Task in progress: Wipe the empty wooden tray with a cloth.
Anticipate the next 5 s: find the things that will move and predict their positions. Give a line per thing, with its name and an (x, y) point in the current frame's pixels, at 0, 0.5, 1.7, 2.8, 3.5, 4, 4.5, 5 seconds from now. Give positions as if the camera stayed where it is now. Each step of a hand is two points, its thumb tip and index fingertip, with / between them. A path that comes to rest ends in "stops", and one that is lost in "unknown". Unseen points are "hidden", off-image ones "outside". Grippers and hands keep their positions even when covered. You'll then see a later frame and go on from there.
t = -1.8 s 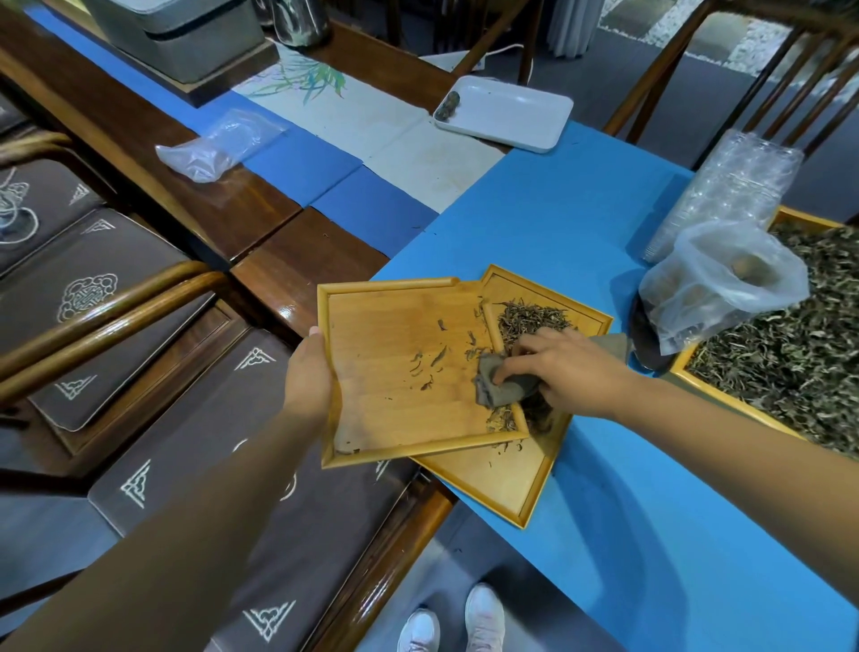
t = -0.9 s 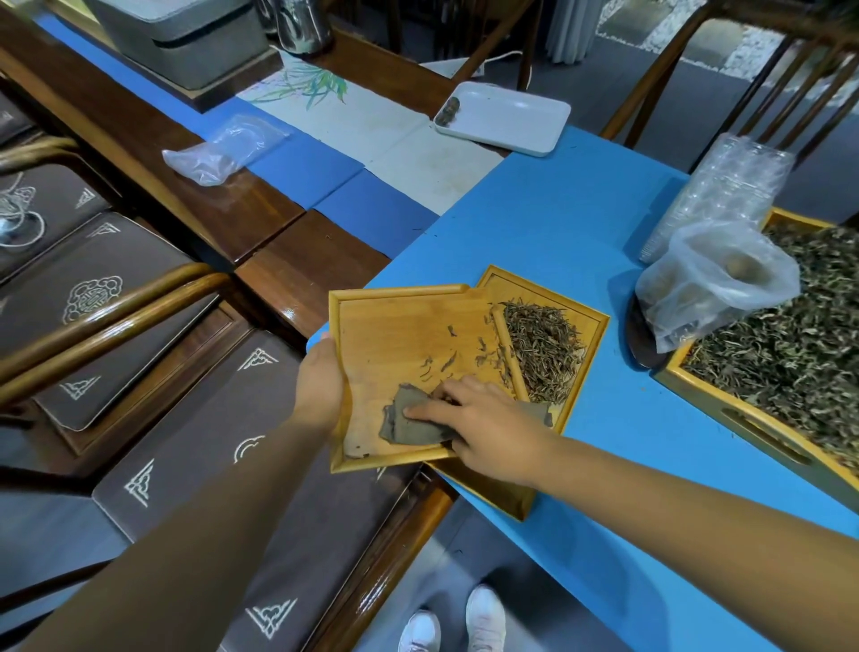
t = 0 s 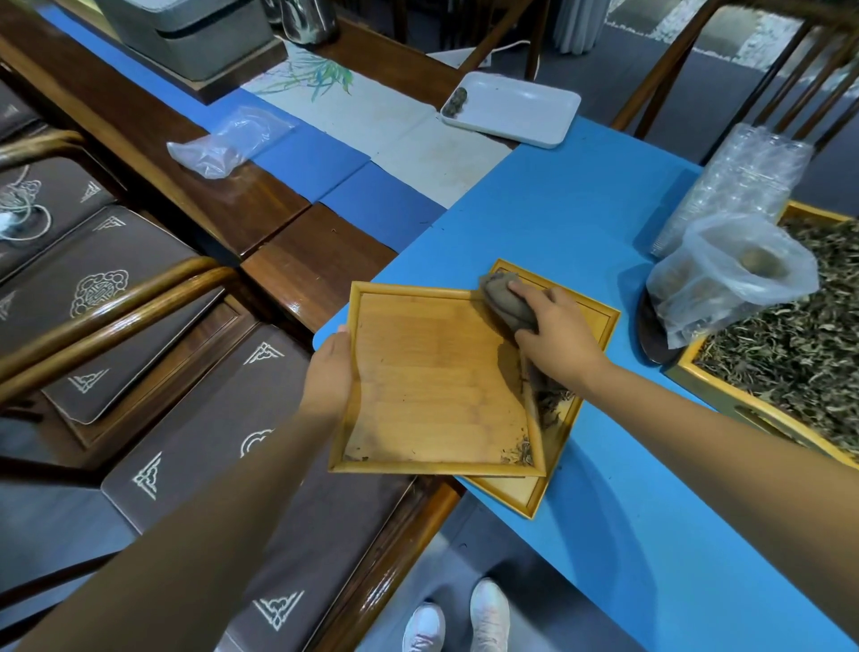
square wooden tray: (432, 379) (426, 376) (431, 398) (427, 397) (429, 407) (423, 405) (415, 406) (424, 392)
grey cloth: (513, 305) (514, 420) (535, 348) (577, 451) (560, 368) (543, 380) (565, 361) (595, 383)
left hand: (344, 332)/(367, 343) (331, 330)/(361, 340) (342, 336)/(355, 360) (336, 340)/(351, 357) (337, 340)/(354, 362) (330, 338)/(350, 365) (319, 342)/(343, 365) (318, 336)/(339, 338)
right hand: (519, 326)/(512, 275) (513, 423)/(466, 388) (551, 356)/(515, 321) (535, 432)/(535, 435) (540, 340)/(543, 339) (515, 351)/(509, 339) (545, 322)/(548, 308) (572, 335)/(576, 312)

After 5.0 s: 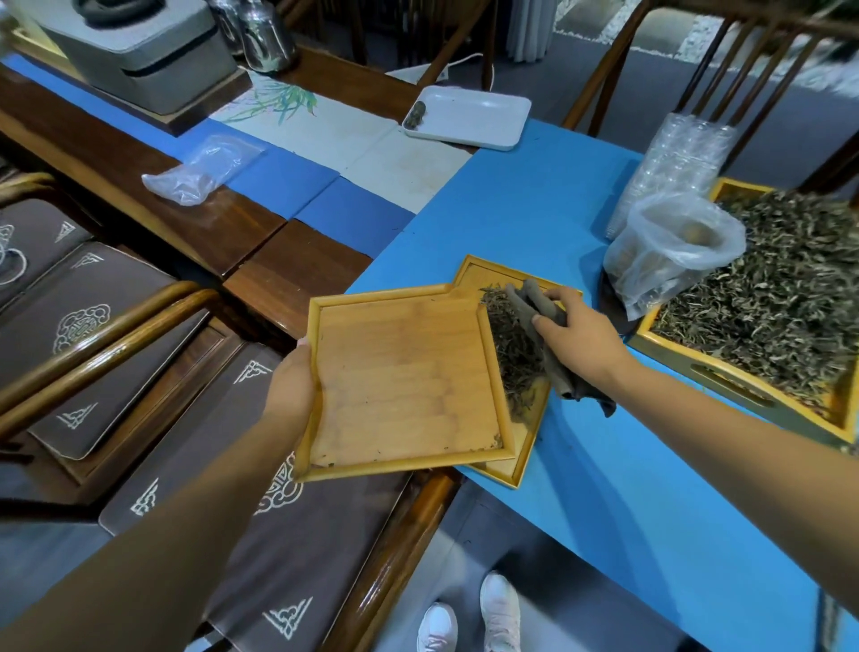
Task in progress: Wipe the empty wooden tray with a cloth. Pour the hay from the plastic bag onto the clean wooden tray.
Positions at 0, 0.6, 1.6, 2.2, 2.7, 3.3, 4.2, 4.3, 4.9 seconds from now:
square wooden tray: (405, 379) (560, 392) (650, 480) (653, 481) (662, 492) stops
grey cloth: (554, 350) (800, 474) outside outside outside outside stops
left hand: (303, 339)/(323, 341) (492, 310)/(509, 326) (618, 393)/(624, 415) (626, 413)/(607, 434) (619, 420)/(603, 411) (630, 324)/(615, 316) (598, 267)/(594, 256) (604, 262)/(598, 247) (606, 247)/(604, 250)
right hand: (535, 313)/(537, 293) (755, 415)/(762, 397) outside outside outside outside (723, 285)/(729, 266) (716, 278)/(723, 265) (715, 259)/(706, 261)

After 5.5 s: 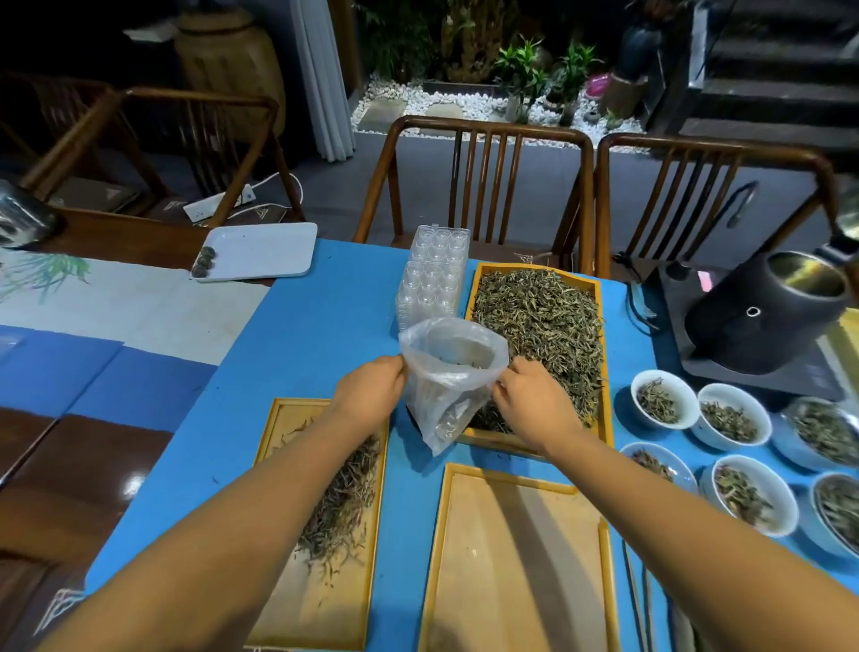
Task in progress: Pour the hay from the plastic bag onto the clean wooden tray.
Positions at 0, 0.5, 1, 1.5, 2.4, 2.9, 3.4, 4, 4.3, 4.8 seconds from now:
translucent plastic bag of hay: (450, 379) (474, 499) (506, 581) (510, 585) (518, 552) (503, 483) (460, 401) (439, 355) (436, 362) (432, 364)
left hand: (403, 360)/(395, 373) (430, 470)/(427, 477) (464, 550)/(459, 561) (469, 543)/(465, 567) (479, 540)/(480, 563) (467, 480)/(466, 494) (420, 401)/(421, 409) (403, 357)/(405, 353) (405, 364)/(404, 356) (395, 380)/(389, 361)
right hand: (494, 376)/(499, 378) (524, 487)/(520, 497) (558, 601)/(550, 612) (568, 584)/(565, 628) (557, 542)/(576, 562) (542, 473)/(549, 505) (507, 407)/(511, 415) (466, 355)/(462, 352) (469, 368)/(465, 363) (490, 383)/(486, 370)

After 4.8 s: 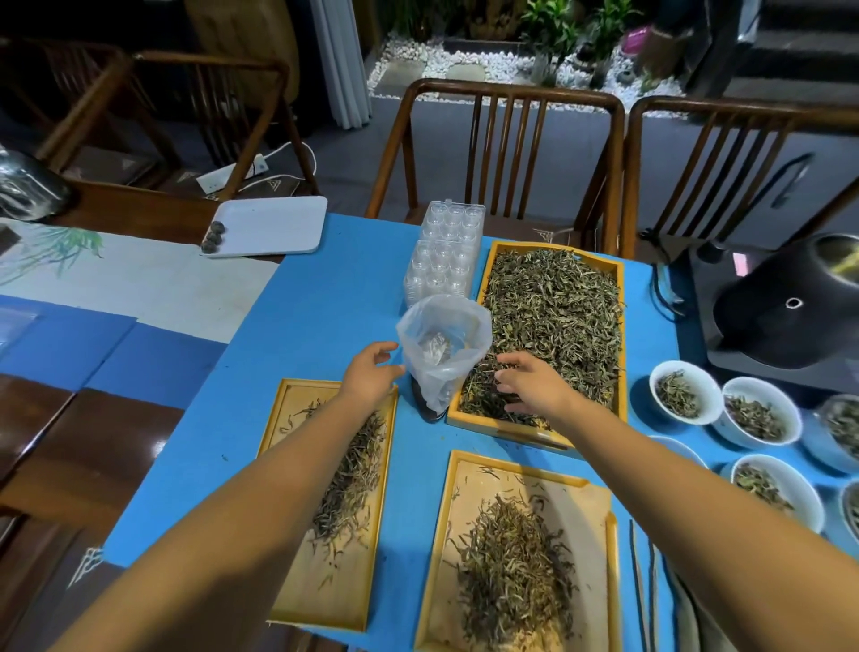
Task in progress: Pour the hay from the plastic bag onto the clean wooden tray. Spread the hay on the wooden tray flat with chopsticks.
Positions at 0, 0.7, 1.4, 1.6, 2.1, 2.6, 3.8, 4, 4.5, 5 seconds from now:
wooden chopstick tongs: (643, 589) (643, 589) (642, 571) (644, 572) (569, 598) (529, 614) (523, 557) (513, 559) (532, 536) (500, 511)
left hand: (401, 365)/(396, 346) (418, 495)/(425, 482) (436, 570)/(435, 507) stops
right hand: (498, 372)/(495, 358) (592, 525)/(590, 510) (629, 605)/(655, 612) (641, 609)/(656, 605) outside outside (530, 634)/(541, 605) (521, 628)/(530, 597) (528, 601)/(545, 579) (500, 572)/(514, 546)

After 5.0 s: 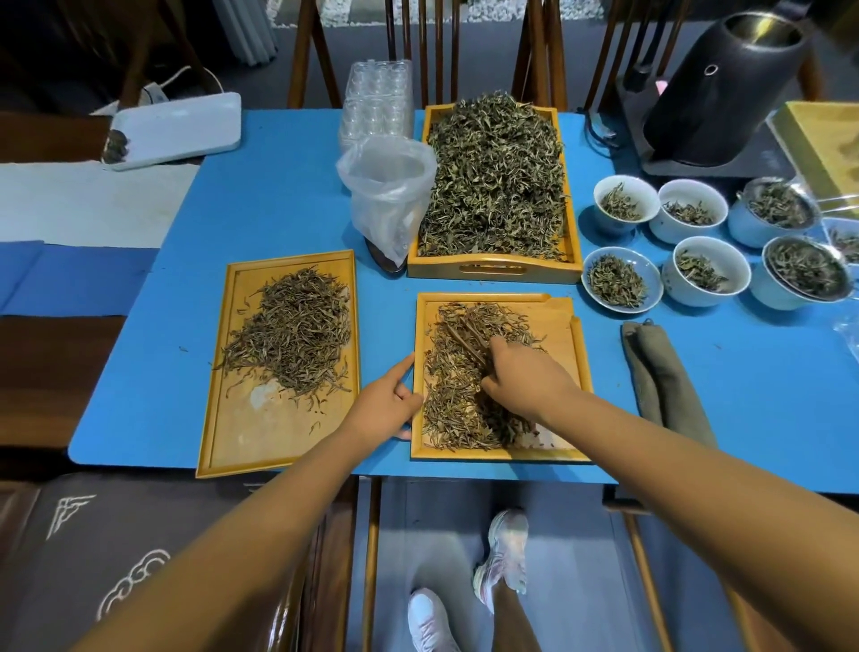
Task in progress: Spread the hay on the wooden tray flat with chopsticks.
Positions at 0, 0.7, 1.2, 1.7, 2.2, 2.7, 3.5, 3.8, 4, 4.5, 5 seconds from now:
wooden chopstick tongs: (475, 348) (520, 343) (535, 361) (550, 387) (574, 384) (547, 416) (591, 437) (582, 434) (572, 435) (593, 440) (549, 433)
right hand: (481, 375)/(491, 354) (521, 369)/(539, 351) (536, 386)/(555, 372) (549, 409)/(562, 382) (570, 408)/(590, 388) (553, 445)/(566, 416) (598, 467)/(616, 443) (588, 471)/(597, 436) (583, 471)/(589, 430) (598, 472)/(614, 446) (557, 466)/(569, 432)

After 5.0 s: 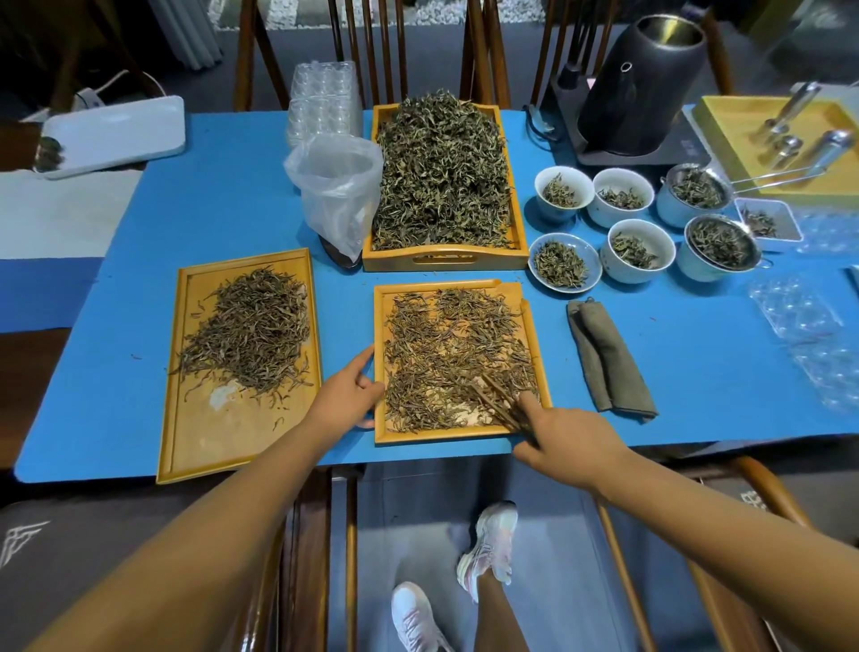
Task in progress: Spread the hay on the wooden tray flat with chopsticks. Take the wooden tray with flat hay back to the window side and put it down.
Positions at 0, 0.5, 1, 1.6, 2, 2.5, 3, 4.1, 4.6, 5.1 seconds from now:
square wooden tray: (458, 360) (458, 360) (458, 360) (458, 360) (458, 360) (458, 360) (458, 360) (460, 355) (427, 275) outside
wooden chopstick tongs: (503, 407) (480, 407) (509, 370) (517, 361) (548, 342) (565, 356) (563, 361) (566, 377) (566, 377) hidden
left hand: (381, 383)/(371, 342) (381, 383)/(371, 341) (381, 383)/(372, 341) (380, 382)/(371, 341) (382, 384)/(372, 340) (382, 384)/(372, 342) (382, 384)/(373, 343) (377, 347)/(370, 335) (318, 256)/(321, 260) outside
right hand: (512, 437)/(522, 404) (490, 434)/(502, 405) (504, 399)/(528, 376) (503, 369)/(528, 353) (540, 350)/(557, 346) (561, 364)/(576, 360) (560, 367)/(576, 360) (537, 338)/(537, 343) (538, 243)/(542, 253) outside

